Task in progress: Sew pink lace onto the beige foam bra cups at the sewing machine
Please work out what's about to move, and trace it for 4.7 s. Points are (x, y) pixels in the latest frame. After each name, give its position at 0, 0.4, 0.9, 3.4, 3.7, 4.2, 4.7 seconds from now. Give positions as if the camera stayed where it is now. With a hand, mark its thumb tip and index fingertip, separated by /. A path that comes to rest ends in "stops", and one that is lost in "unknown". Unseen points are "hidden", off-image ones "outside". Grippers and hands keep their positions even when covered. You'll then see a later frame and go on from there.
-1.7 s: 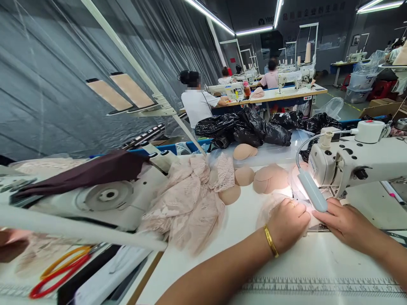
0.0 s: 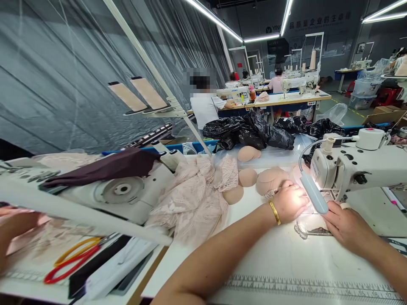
foam bra cup with pink lace: (287, 193) (289, 211) (302, 255) (324, 239) (320, 234) (315, 227) (315, 221)
left hand: (306, 205)/(307, 204) (328, 296)/(324, 256) (297, 247)/(301, 234) (311, 248)/(315, 249) (307, 231)/(306, 233) (295, 222)/(305, 225) unknown
right hand: (328, 217)/(323, 223) (311, 220)/(310, 207) (320, 271)/(309, 241) (333, 215)/(319, 217) (334, 214)/(318, 214) (337, 215)/(329, 224) (340, 209)/(332, 211)

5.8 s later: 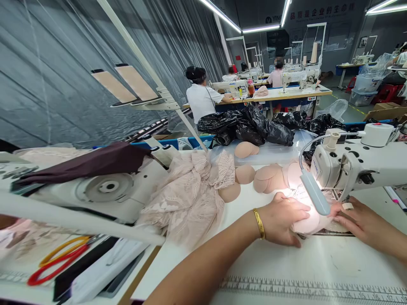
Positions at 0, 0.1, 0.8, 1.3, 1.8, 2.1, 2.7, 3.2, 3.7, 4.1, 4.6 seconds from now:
foam bra cup with pink lace: (308, 215) (309, 215) (309, 210) (309, 209) (309, 209) (309, 209) (309, 206) (304, 200) (295, 182) (287, 167) (292, 191)
left hand: (302, 247)/(308, 226) (302, 234)/(309, 225) (294, 211)/(306, 214) (296, 211)/(308, 212) (296, 212)/(308, 213) (298, 212)/(306, 213) (308, 223)/(304, 219) (310, 224)/(304, 219) unknown
right hand: (335, 216)/(330, 220) (338, 216)/(330, 221) (330, 211)/(319, 209) (332, 209)/(327, 210) (333, 207)/(331, 210) (333, 208)/(331, 209) (330, 221)/(323, 220) (327, 221)/(320, 223) (328, 211)/(316, 202) (329, 210)/(322, 211) (329, 210)/(323, 212)

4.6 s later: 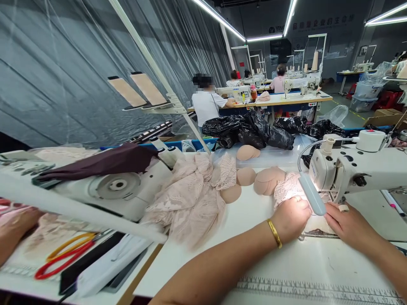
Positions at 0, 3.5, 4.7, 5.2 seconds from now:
pink lace piece: hidden hidden (299, 269) (290, 279)
left hand: (308, 214)/(307, 215) (268, 225)/(276, 210) (277, 263)/(274, 264) (284, 259)/(265, 260)

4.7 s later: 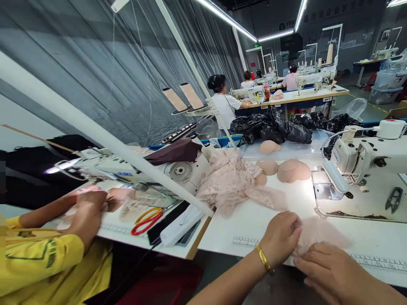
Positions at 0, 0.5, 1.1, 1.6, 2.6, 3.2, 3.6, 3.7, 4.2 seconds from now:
pink lace piece: (321, 236) (315, 240) (305, 232) (306, 231) (311, 236) (304, 200) (302, 193) (303, 192) (305, 191)
beige foam bra cup: (268, 167) (268, 167) (272, 167) (268, 166) (308, 243) (309, 205) (308, 193) (309, 192) (311, 191)
left hand: (301, 232)/(300, 233) (310, 223)/(293, 226) (277, 168)/(273, 162) (276, 165)/(272, 160) (311, 243)/(313, 215) (312, 222)/(306, 220) (315, 206)/(312, 209) (317, 207)/(314, 210) (323, 208)/(318, 210)
right hand: (310, 262)/(295, 254) (316, 218)/(317, 228) (318, 204)/(321, 219) (319, 204)/(321, 218) (318, 223)/(320, 231) (331, 207)/(319, 209) (342, 206)/(325, 206) (342, 207)/(326, 208) (342, 206)/(329, 209)

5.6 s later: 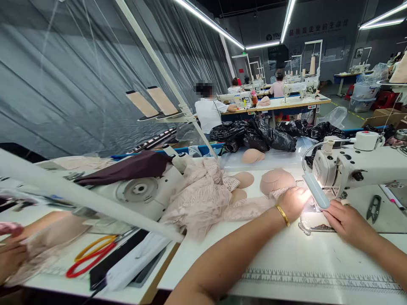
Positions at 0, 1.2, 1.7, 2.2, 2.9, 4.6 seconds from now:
pink lace piece: (289, 195) (308, 247) (317, 244) (318, 250) (321, 249) (316, 214)
beige foam bra cup: (294, 197) (316, 248) (319, 246) (314, 229) (317, 228) (313, 211)
left hand: (305, 202)/(308, 203) (297, 233)/(300, 225) (317, 282)/(318, 262) (304, 234)/(307, 240) (304, 235)/(308, 240) (313, 209)/(313, 215)
right hand: (325, 212)/(325, 220) (339, 267)/(339, 243) (343, 261)/(339, 235) (335, 215)/(319, 220) (332, 212)/(319, 216) (337, 207)/(330, 204)

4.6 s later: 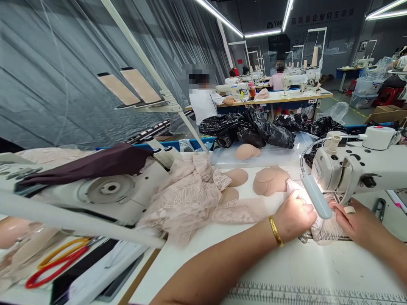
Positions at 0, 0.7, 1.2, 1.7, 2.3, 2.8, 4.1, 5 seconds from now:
pink lace piece: (315, 219) (312, 220) (314, 218) (314, 213) (312, 210) (311, 212) (301, 187) (301, 187)
beige foam bra cup: (312, 215) (312, 220) (314, 218) (314, 213) (311, 208) (309, 209) (302, 186) (302, 186)
pink lace piece: (239, 211) (239, 211) (239, 211) (239, 211) (239, 211) (239, 211) (256, 214) (288, 256)
left hand: (311, 213)/(311, 219) (301, 236)/(303, 230) (304, 218)/(304, 226) (308, 214)/(309, 217) (306, 212)/(304, 220) (311, 219)/(308, 224) (249, 217)/(251, 206) (276, 231)/(268, 234)
right hand: (338, 211)/(330, 208) (336, 217)/(322, 220) (335, 217)/(318, 213) (337, 215)/(317, 205) (340, 212)/(337, 218) (337, 222)/(327, 225) (333, 223)/(325, 219) (309, 240)/(307, 247)

